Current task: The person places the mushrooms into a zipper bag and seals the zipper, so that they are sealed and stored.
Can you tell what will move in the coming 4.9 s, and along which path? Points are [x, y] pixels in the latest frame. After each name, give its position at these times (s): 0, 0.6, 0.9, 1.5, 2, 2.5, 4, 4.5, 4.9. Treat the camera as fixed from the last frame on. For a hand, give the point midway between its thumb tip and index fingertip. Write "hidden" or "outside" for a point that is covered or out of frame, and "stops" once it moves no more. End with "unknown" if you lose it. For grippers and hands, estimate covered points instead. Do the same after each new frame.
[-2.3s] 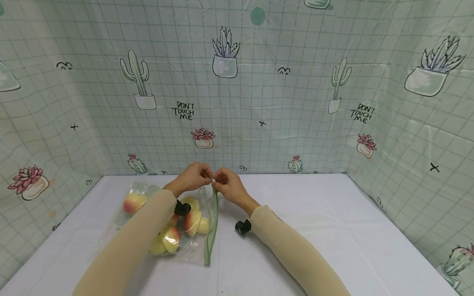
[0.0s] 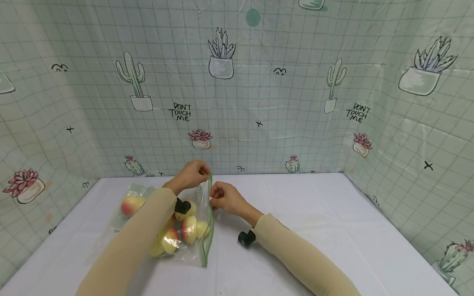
right hand: [213, 199] [212, 205] [211, 208] [210, 214] [210, 218] [210, 221] [208, 233] [208, 237] [207, 240]

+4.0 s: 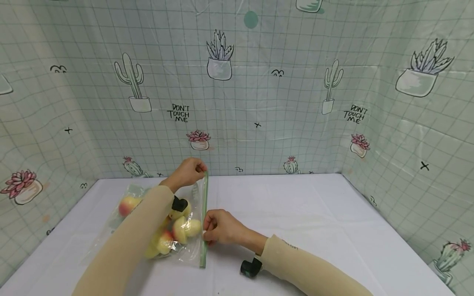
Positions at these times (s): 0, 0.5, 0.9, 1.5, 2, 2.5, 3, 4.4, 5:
right hand: [207, 234] [206, 237] [205, 241] [205, 246] [204, 249] [204, 252] unknown

